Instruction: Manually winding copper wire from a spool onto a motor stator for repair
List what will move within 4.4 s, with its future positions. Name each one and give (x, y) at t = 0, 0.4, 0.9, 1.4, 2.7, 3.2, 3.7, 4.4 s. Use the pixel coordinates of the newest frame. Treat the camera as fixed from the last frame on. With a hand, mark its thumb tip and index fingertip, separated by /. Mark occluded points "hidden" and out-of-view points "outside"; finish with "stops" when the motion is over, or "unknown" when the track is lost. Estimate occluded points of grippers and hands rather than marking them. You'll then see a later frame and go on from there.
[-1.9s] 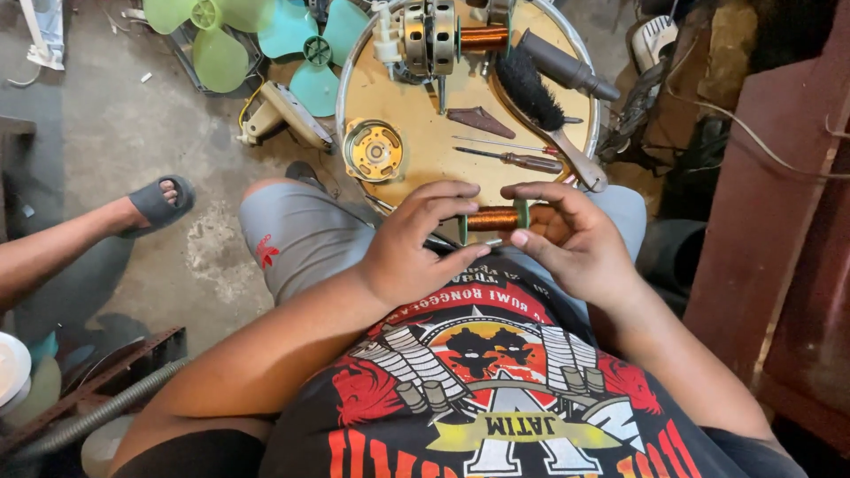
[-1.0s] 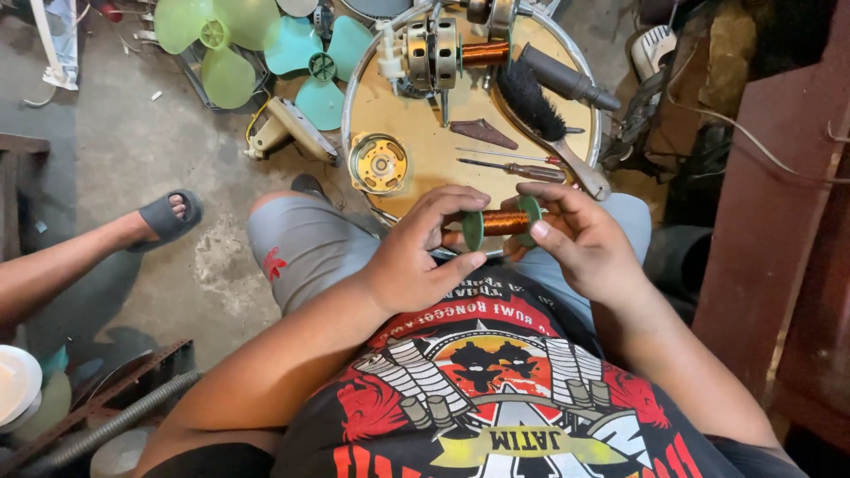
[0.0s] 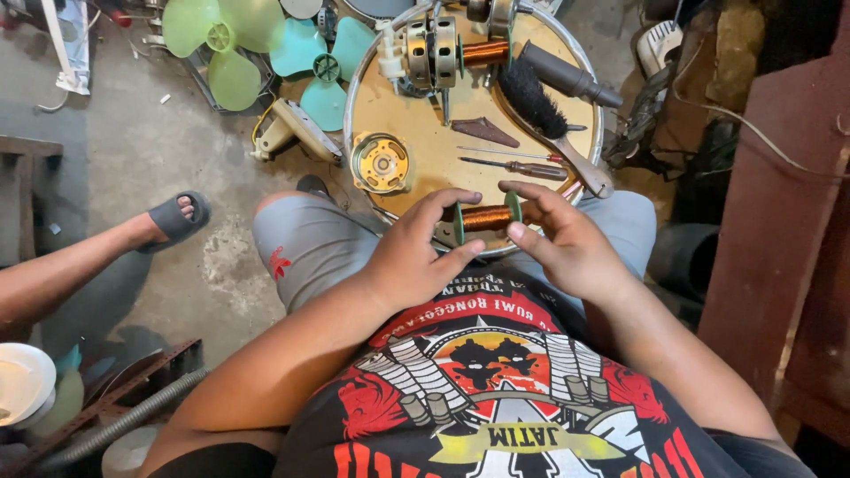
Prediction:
small green spool of copper wire: (486, 218) (488, 216) (502, 221) (506, 218) (517, 216) (515, 216) (514, 221) (511, 222)
left hand: (481, 246)/(471, 193) (477, 238)/(465, 190) (489, 245)/(483, 197) (490, 248)/(485, 190) (493, 236)/(489, 183) (500, 251)/(492, 195) stops
right hand: (510, 233)/(504, 177) (510, 242)/(513, 173) (524, 236)/(525, 181) (524, 245)/(532, 194) (532, 249)/(540, 192) (541, 221)/(538, 174) (530, 247)/(532, 190) (534, 244)/(534, 196)

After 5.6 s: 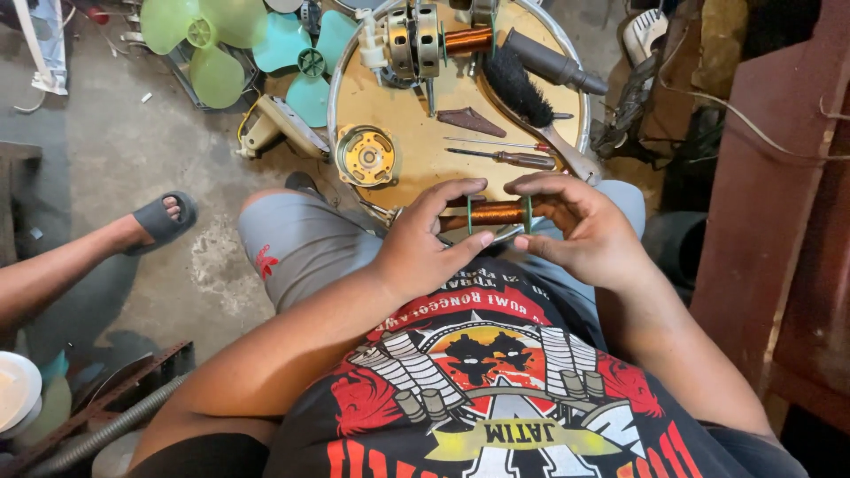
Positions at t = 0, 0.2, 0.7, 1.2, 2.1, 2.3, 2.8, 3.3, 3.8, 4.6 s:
small green spool of copper wire: (498, 212) (500, 215) (496, 216) (495, 212) (494, 209) (492, 204) (487, 206) (498, 209) (550, 178) (519, 232)
left hand: (486, 234)/(478, 185) (488, 239)/(478, 182) (488, 239)/(486, 196) (488, 237)/(485, 195) (487, 233)/(479, 186) (481, 233)/(456, 185) (476, 220)/(470, 212) (458, 215)/(460, 184) (487, 217)/(497, 192) (470, 209)/(485, 209)
right hand: (516, 244)/(521, 184) (528, 218)/(519, 179) (509, 247)/(517, 187) (518, 239)/(523, 171) (523, 219)/(514, 182) (513, 237)/(525, 177) (499, 234)/(522, 215) (514, 232)/(519, 182) (557, 220)/(597, 166) (536, 259)/(546, 201)

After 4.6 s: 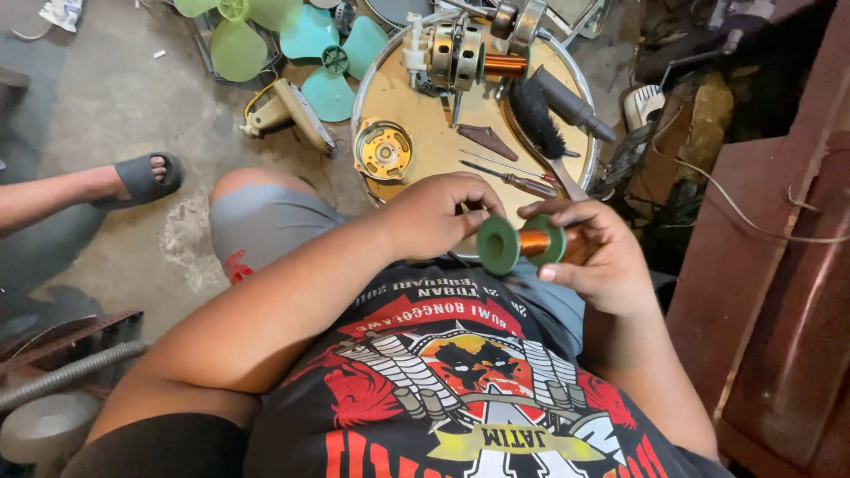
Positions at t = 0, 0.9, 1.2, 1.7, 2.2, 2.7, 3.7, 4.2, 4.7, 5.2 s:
small green spool of copper wire: (526, 243) (563, 188) (521, 237) (553, 181) (559, 219) (516, 242) (525, 240) (526, 207) (557, 204) (518, 236)
left hand: (483, 214)/(496, 218) (510, 227)/(519, 217) (511, 220)/(505, 216) (516, 221)/(515, 211) (504, 209)/(504, 201) (508, 217)/(506, 210) (511, 209)/(512, 202) (504, 212)/(508, 213) (511, 229)/(510, 210) (510, 223)/(505, 222)
right hand: (537, 271)/(555, 219) (569, 222)/(603, 182) (533, 257)/(533, 210) (558, 211)/(591, 169) (568, 248)/(583, 194) (533, 263)/(533, 215) (547, 264)/(550, 214) (533, 231)/(545, 188) (572, 233)/(588, 182) (533, 247)/(536, 204)

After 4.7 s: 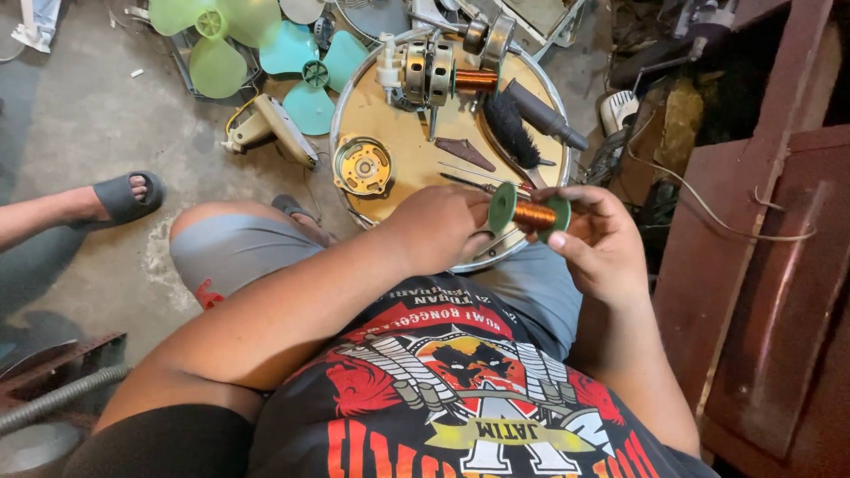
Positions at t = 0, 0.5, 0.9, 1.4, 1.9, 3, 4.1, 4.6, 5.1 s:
small green spool of copper wire: (531, 214) (496, 246) (503, 238) (456, 224) (448, 220) (445, 215) (451, 213) stops
larger green spool of copper wire: (474, 80) (474, 80) (474, 80) (474, 80) (469, 81) (539, 136) (503, 264) (513, 276) (507, 277)
left hand: (489, 239)/(488, 220) (488, 233)/(483, 231) (497, 206)/(485, 183) (443, 239)/(448, 214) (427, 238)/(441, 208) (431, 239)/(429, 200) (468, 275)/(473, 258) (476, 292)/(485, 258) (492, 324)/(478, 265)
right hand: (547, 242)/(561, 191) (512, 255)/(512, 214) (523, 263)/(524, 215) (503, 198)/(520, 164) (478, 99)/(491, 52) (537, 149)/(565, 116) (491, 266)/(507, 261) (510, 282)/(505, 272) (491, 298)/(511, 261)

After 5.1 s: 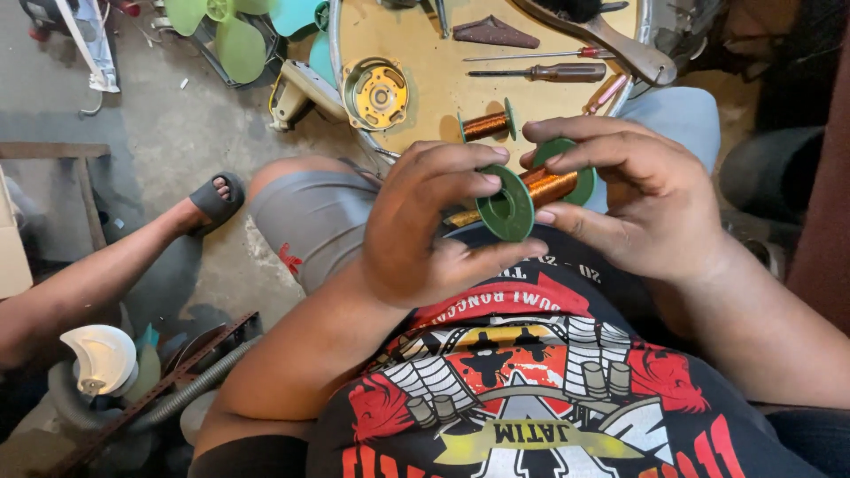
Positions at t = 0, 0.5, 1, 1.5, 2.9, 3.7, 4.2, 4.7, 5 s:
small green spool of copper wire: (486, 125) (486, 125) (486, 125) hidden (486, 130) (490, 135) (509, 158) (503, 165) (495, 164)
larger green spool of copper wire: (539, 187) (541, 204) (527, 178) (541, 106) outside outside stops
left hand: (543, 252)/(493, 181) (527, 237)/(517, 208) (496, 199)/(498, 182) (511, 165)/(467, 108) (480, 146)/(480, 122) (486, 146)/(482, 121) (503, 177)/(499, 144) (499, 180)/(486, 137) (493, 178)/(479, 142)
right hand: (537, 219)/(553, 164) (569, 221)/(561, 174) (563, 228)/(554, 130) (555, 156)/(579, 62) outside (513, 35)/outside (544, 159)/(537, 111) (531, 180)/(528, 113) (524, 165)/(518, 109)

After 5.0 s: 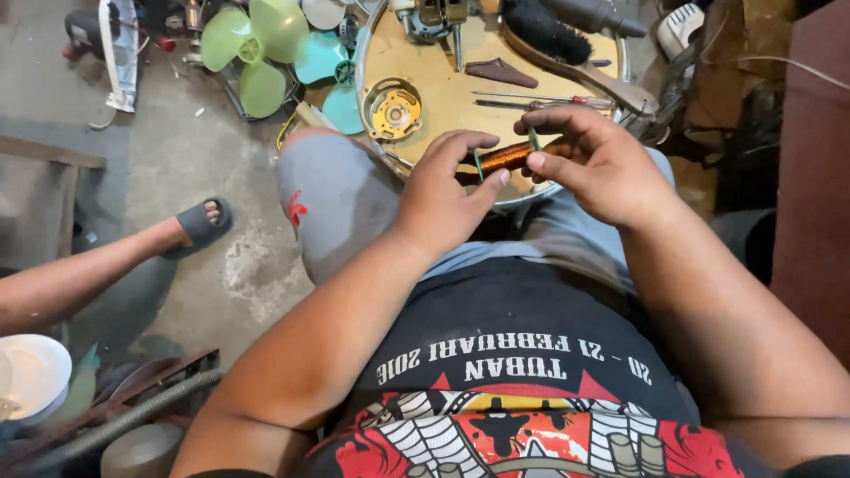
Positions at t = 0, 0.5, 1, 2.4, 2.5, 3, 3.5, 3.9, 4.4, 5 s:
small green spool of copper wire: (506, 157) (511, 140) (505, 147) (541, 132) (544, 133) (534, 102) (538, 110) (532, 113) (523, 117) (517, 102)
left hand: (502, 173)/(492, 140) (510, 161)/(504, 113) (475, 125)/(499, 124) (526, 126)/(529, 121) (524, 118)/(528, 114) (533, 143)/(530, 89) (534, 144)/(536, 110) (530, 134)/(534, 104) (530, 129)/(525, 103) (528, 124)/(513, 93)
right hand: (532, 161)/(529, 113) (540, 150)/(530, 109) (531, 159)/(519, 112) (574, 143)/(543, 104) (573, 146)/(548, 107) (551, 126)/(559, 103) (558, 128)/(558, 83) (560, 122)/(556, 92) (552, 114)/(546, 125) (544, 116)/(535, 116)

